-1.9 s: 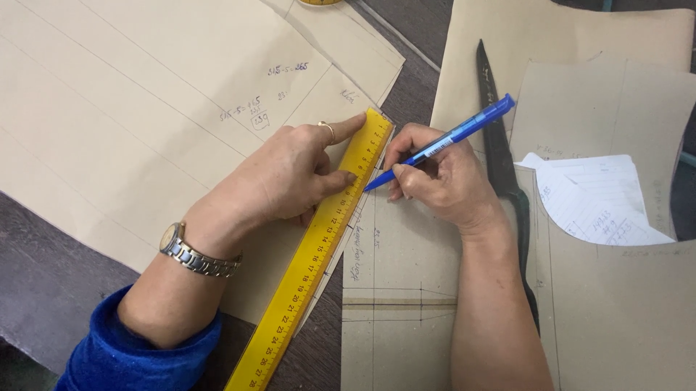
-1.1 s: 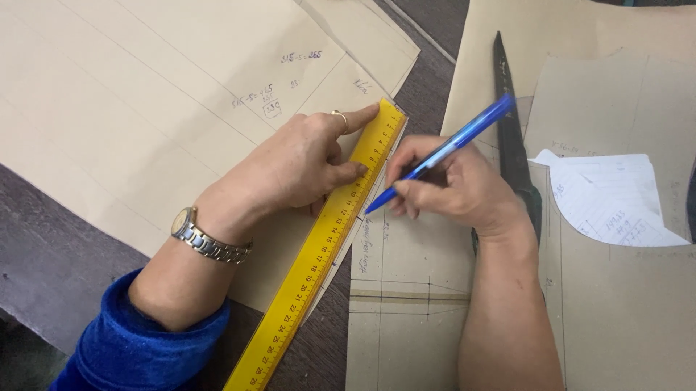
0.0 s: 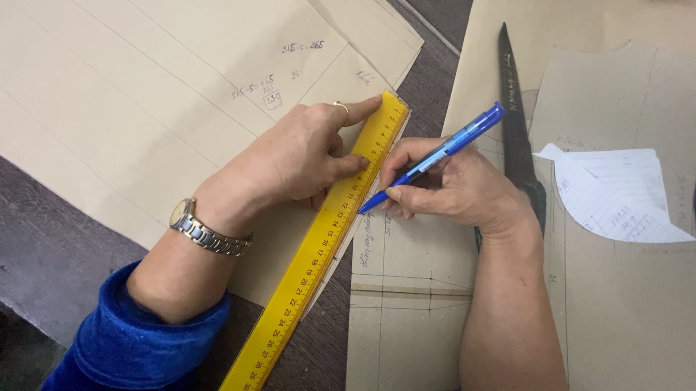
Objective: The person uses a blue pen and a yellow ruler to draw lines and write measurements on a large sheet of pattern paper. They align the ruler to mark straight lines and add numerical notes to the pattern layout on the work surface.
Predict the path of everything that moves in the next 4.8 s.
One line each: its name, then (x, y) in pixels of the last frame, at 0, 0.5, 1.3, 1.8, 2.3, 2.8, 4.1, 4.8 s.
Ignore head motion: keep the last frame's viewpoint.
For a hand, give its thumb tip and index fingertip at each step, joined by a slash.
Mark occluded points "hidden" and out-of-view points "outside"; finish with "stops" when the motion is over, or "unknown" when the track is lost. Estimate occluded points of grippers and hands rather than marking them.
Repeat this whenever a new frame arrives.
blue pen: (432, 159) (449, 163) (425, 201) (417, 204) (419, 202) (421, 202) (463, 178) (390, 235)
right hand: (387, 194)/(382, 188) (407, 200)/(397, 195) (390, 228)/(373, 227) (381, 233)/(364, 232) (380, 230)/(366, 231) (383, 231)/(368, 235) (414, 196)/(405, 197) (380, 262)/(350, 263)

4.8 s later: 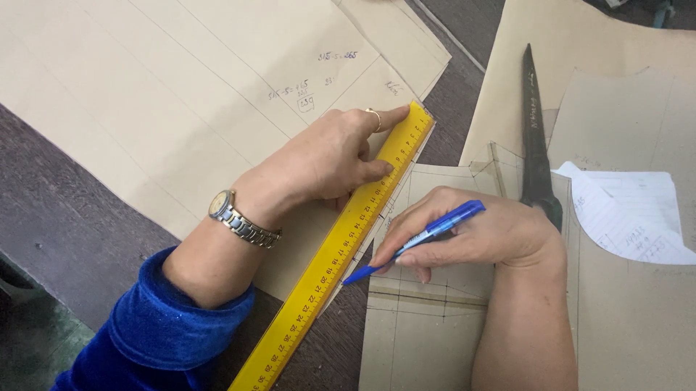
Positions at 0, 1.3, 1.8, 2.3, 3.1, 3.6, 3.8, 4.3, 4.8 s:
blue pen: (414, 242) (492, 171) (492, 170) (488, 170) (471, 178) (462, 181) (463, 183) (492, 158) (517, 146)
yellow ruler: (332, 249) (334, 247) (334, 246) (332, 246) (330, 246) (332, 245) (333, 243) (335, 239) (340, 235)
right hand: (404, 267)/(373, 267) (450, 175)/(438, 185) (451, 176)/(436, 186) (447, 178)/(434, 188) (428, 185)/(418, 196) (422, 191)/(410, 199) (421, 193)/(410, 199) (451, 159)/(438, 166) (478, 136)/(461, 141)

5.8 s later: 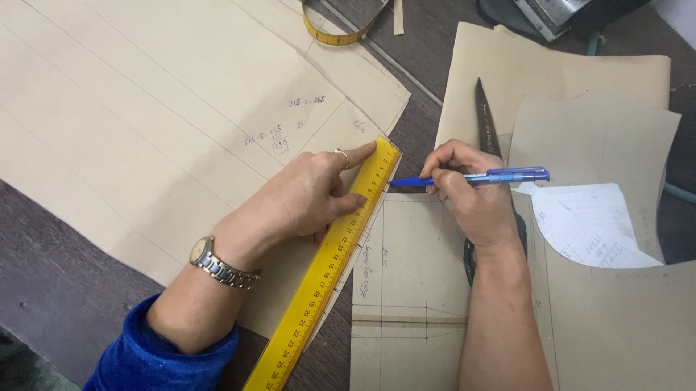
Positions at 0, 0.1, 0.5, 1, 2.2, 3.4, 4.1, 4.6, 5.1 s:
blue pen: (470, 178) (469, 179) (470, 182) (483, 123) (376, 123) (378, 119) stops
yellow ruler: (322, 266) (323, 266) (325, 265) (325, 264) (246, 211) (252, 199) stops
left hand: (363, 199)/(373, 142) (363, 200)/(374, 143) (359, 200)/(370, 148) (357, 204)/(369, 149) (239, 102)/(226, 68) (246, 96)/(235, 69) stops
right hand: (437, 171)/(422, 177) (437, 171)/(422, 177) (434, 176)/(419, 179) (452, 99)/(447, 85) (336, 118)/(331, 118) (340, 117)/(335, 116) stops

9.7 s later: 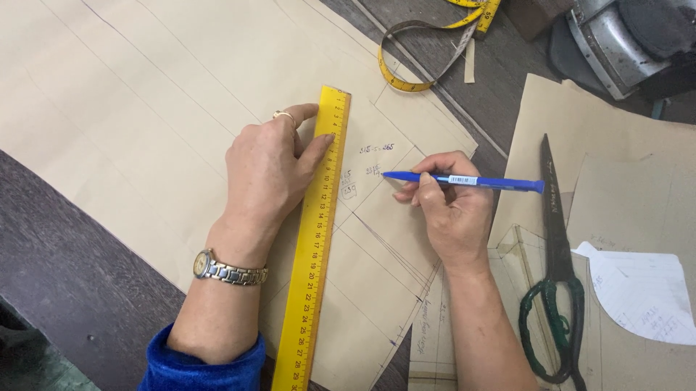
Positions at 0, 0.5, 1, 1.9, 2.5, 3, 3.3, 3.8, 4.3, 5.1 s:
blue pen: (462, 180) (464, 180) (469, 179) (462, 181) (510, 183) (550, 185) (549, 180) (545, 181) (543, 182) (542, 176)
right hand: (420, 175)/(412, 174) (421, 176)/(413, 174) (426, 172)/(418, 172) (418, 180)/(411, 177) (473, 162)/(464, 158) (525, 160)/(521, 151) (525, 157)/(519, 147) (522, 159)/(514, 151) (520, 159)/(511, 153) (517, 156)/(509, 147)

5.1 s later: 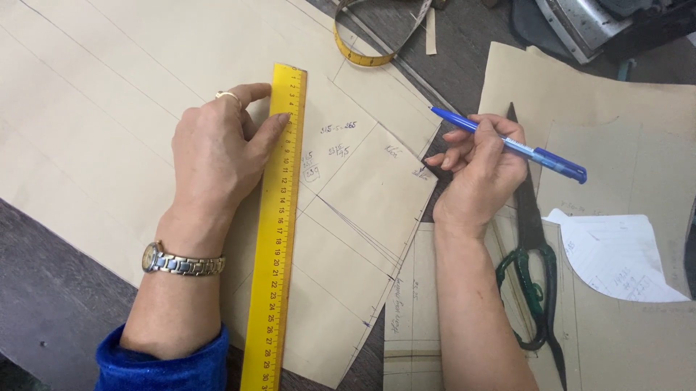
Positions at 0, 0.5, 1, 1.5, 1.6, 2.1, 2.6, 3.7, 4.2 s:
yellow ruler: (274, 229) (272, 228) (268, 224) (233, 204) (221, 208) (236, 208) (244, 211) (232, 152) (236, 102)
left hand: (276, 119)/(260, 93) (272, 119)/(259, 93) (263, 105)/(250, 94) (103, 80)/(78, 65) (76, 92)/(42, 64) (128, 80)/(52, 31) (302, 179)/(274, 87) (217, 155)/(220, 62) (227, 108)/(226, 36)

